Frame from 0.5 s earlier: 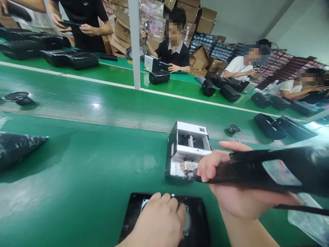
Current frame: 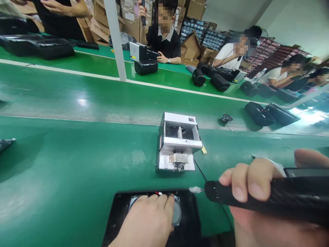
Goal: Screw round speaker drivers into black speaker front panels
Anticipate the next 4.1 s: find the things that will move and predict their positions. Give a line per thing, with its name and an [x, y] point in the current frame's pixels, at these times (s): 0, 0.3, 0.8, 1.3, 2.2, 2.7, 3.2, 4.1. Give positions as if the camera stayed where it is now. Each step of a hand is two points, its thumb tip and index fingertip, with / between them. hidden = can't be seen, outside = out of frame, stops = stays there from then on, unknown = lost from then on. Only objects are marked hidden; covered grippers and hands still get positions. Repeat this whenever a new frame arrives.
black electric screwdriver: [253, 181] [254, 192] [256, 207] [244, 193] [228, 201] [230, 217] [250, 197] outside
left hand: [166, 226]/[171, 199] [162, 224]/[172, 202] [162, 220]/[169, 207] [163, 219]/[167, 213] [165, 221]/[168, 210] [167, 220]/[170, 209] [164, 221]/[171, 203] [166, 219]/[173, 200]

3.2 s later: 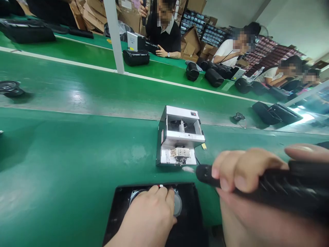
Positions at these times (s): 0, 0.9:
black electric screwdriver: [267, 185] outside

